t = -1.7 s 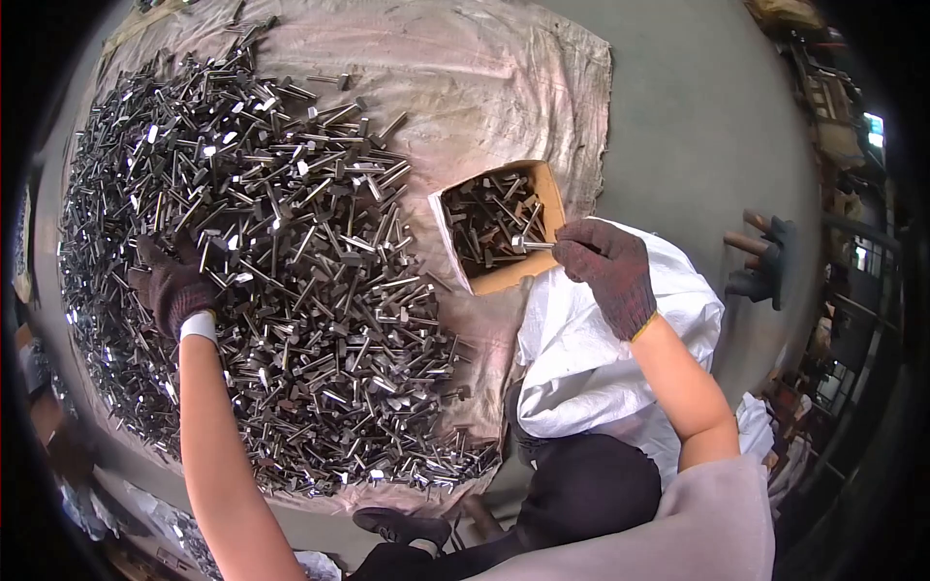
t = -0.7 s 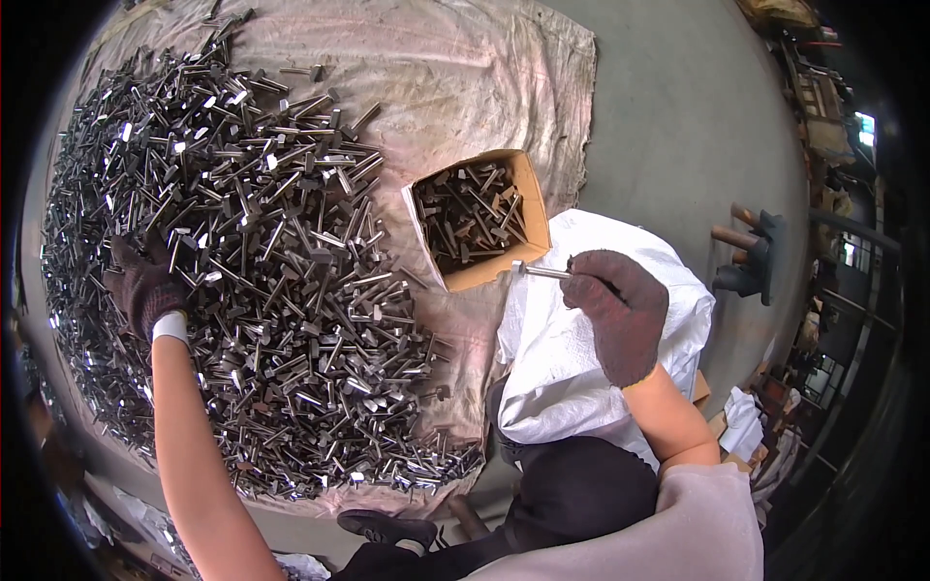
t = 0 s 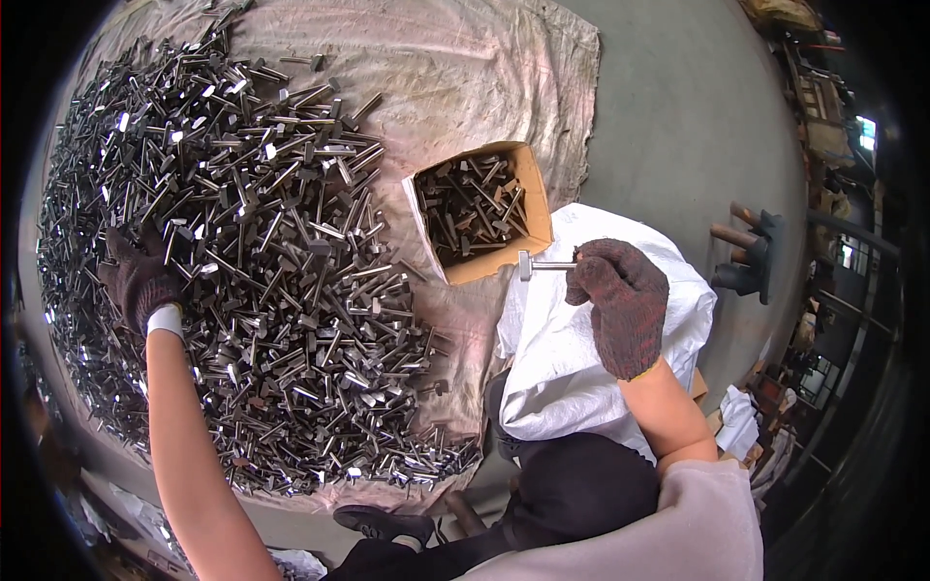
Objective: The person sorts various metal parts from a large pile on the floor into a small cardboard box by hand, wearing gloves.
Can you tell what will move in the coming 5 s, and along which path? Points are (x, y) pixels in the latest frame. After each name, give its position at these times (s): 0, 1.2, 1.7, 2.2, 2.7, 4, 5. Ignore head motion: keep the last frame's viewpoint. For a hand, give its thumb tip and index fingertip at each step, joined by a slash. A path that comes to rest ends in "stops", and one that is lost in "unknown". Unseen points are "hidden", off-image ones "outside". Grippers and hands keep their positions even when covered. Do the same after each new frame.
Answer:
steel T-head bolt: (546, 266) (525, 339) (496, 394) (498, 396) (489, 391) (443, 443) (453, 419)
left hand: (146, 218)/(120, 232) (470, 415)/(446, 356) (477, 405)/(480, 380) (476, 428)/(496, 390) (465, 432)/(469, 381) (454, 444)/(477, 406) (448, 438)/(468, 395)
right hand: (583, 262)/(575, 256) (555, 318)/(543, 328) (507, 353)/(495, 369) (506, 355)/(475, 374) (530, 366)/(516, 356) (552, 378)/(522, 367) (543, 372)/(515, 364)

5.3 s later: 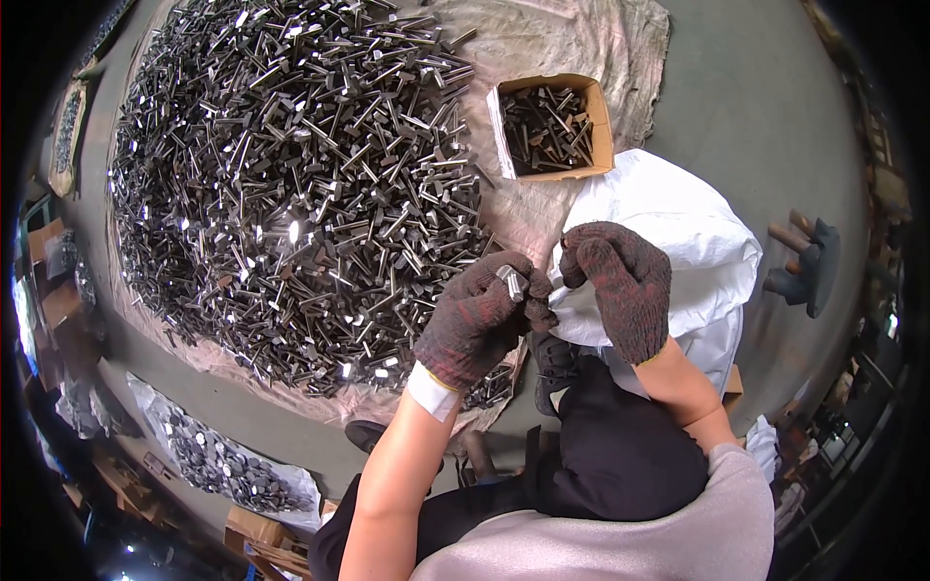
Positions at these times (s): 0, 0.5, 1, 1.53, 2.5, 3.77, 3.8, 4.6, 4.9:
steel T-head bolt: (511, 283) (515, 293) (536, 253) (539, 254) (541, 255) (585, 151) (577, 149) hidden hidden
left hand: (506, 290)/(526, 264) (513, 302)/(534, 280) (518, 277)/(520, 260) (517, 285)/(510, 266) (519, 285)/(511, 254) (274, 227)/(248, 219) stops
right hand: (583, 245)/(564, 239) (582, 244)/(567, 245) (571, 252)/(558, 231) (572, 241)/(552, 228) (576, 242)/(557, 234) (613, 155)/(612, 140) (608, 149)/(607, 134) (557, 153)/(565, 151) (555, 154)/(560, 136)

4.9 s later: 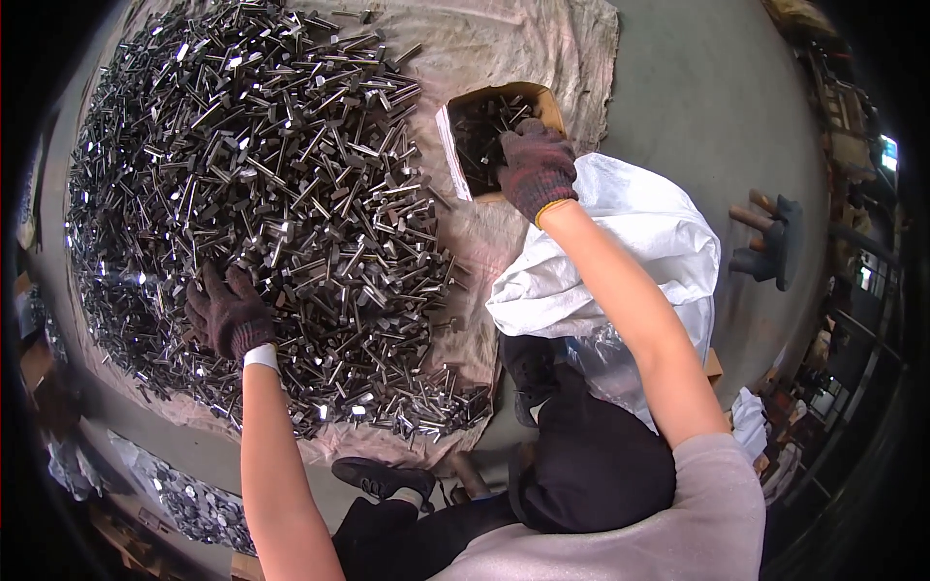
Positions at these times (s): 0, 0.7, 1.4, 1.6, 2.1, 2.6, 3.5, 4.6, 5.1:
steel T-head bolt: hidden hidden (512, 147) (513, 153) (522, 143) (563, 155) (533, 160) (530, 166) (547, 162)
right hand: (509, 167)/(513, 148) (505, 155)/(513, 140) (509, 151)/(514, 130) (521, 146)/(516, 133) (544, 137)/(529, 129) (565, 144)/(540, 130) (542, 145)/(521, 138) (529, 180)/(523, 148) (549, 139)/(543, 135)

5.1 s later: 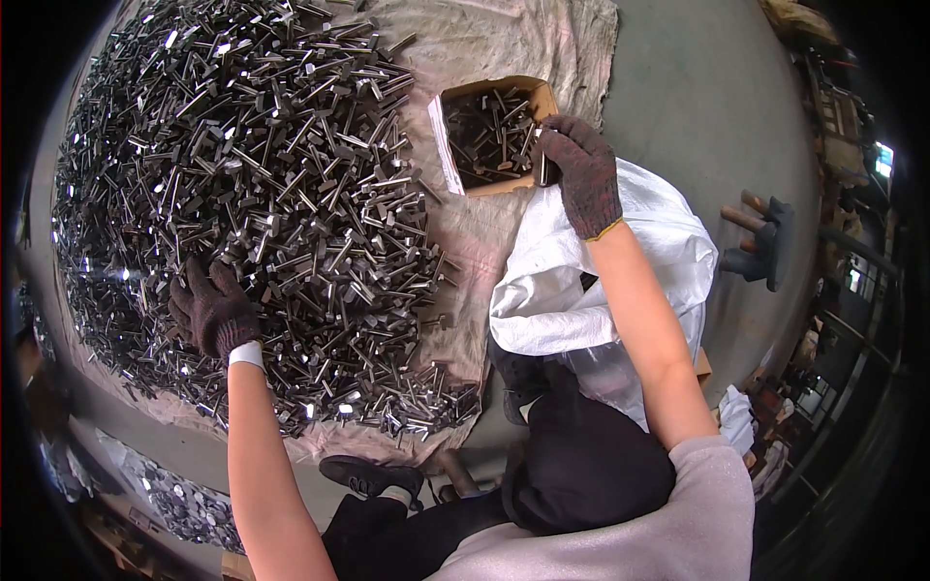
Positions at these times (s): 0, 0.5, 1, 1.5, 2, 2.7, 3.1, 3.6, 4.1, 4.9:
steel T-head bolt: (542, 157) (542, 163) (523, 165) hidden hidden hidden hidden hidden hidden hidden
steel T-head bolt: hidden hidden hidden hidden hidden hidden (507, 132) (482, 184) (469, 282) (488, 250)
right hand: (545, 134)/(539, 129) (550, 131)/(534, 124) (547, 140)/(524, 131) (525, 121)/(529, 105) (507, 138)/(513, 123) (486, 153)/(479, 135) (503, 150)/(502, 134) (493, 203)/(489, 190) (482, 293)/(476, 271) (496, 260)/(490, 236)

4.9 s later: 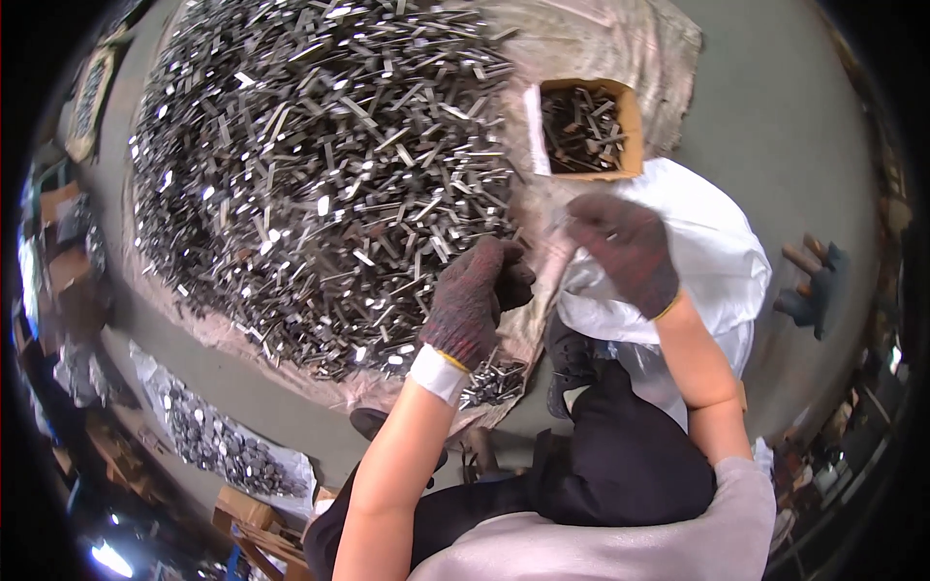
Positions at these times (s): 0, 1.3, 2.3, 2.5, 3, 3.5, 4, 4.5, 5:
steel T-head bolt: (567, 222) (468, 289) hidden hidden hidden hidden hidden hidden hidden
handful of steel T-head bolts: hidden hidden (312, 312) (315, 337) (267, 334) (285, 354) (327, 393) (362, 469) (406, 513)
left hand: (491, 239)/(515, 249) (350, 262)/(326, 228) (290, 305)/(296, 295) (273, 330)/(286, 315) (236, 339)/(244, 312) (248, 354)/(258, 339) (278, 390)/(278, 366) (319, 475)/(308, 442) (370, 532)/(372, 491)
right hand: (573, 231)/(571, 211) (485, 294)/(466, 274) (573, 426)/(557, 420) (583, 485)/(565, 477) (527, 470)/(527, 461) (520, 474)/(521, 457) (504, 481)/(507, 458) (438, 462)/(429, 423) (429, 507)/(416, 489)

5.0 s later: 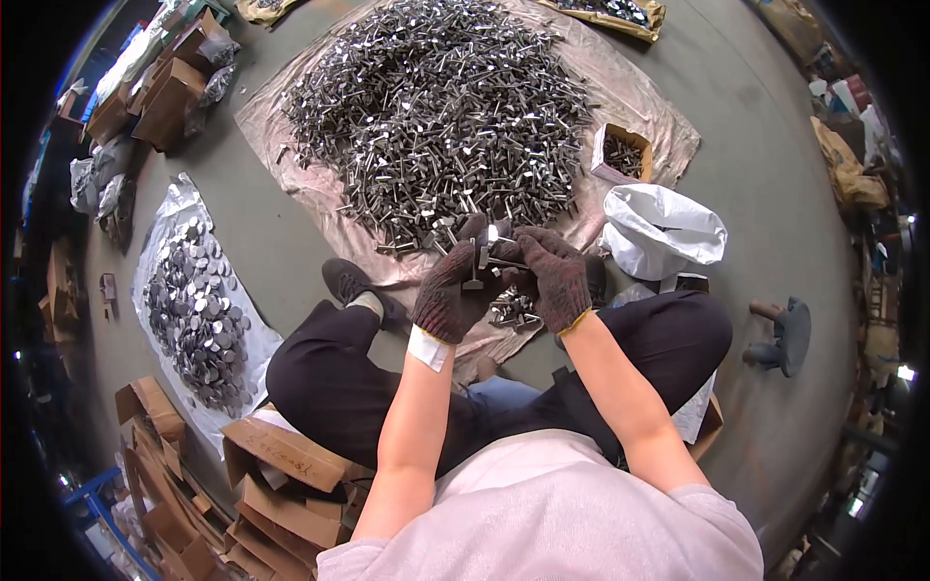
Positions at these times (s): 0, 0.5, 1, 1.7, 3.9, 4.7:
handful of steel T-head bolts: (491, 253) (501, 276) (510, 277) (497, 265) (444, 274) (499, 291)
left hand: (460, 244)/(481, 216) (460, 271)/(484, 248) (508, 296)/(510, 254) (450, 251)/(488, 229) (393, 261)/(432, 222) (427, 274)/(499, 246)
right hand: (524, 235)/(512, 231) (545, 261)/(543, 252) (558, 257)/(552, 248) (529, 244)/(523, 241) (541, 278)/(532, 270) (508, 316)/(523, 300)

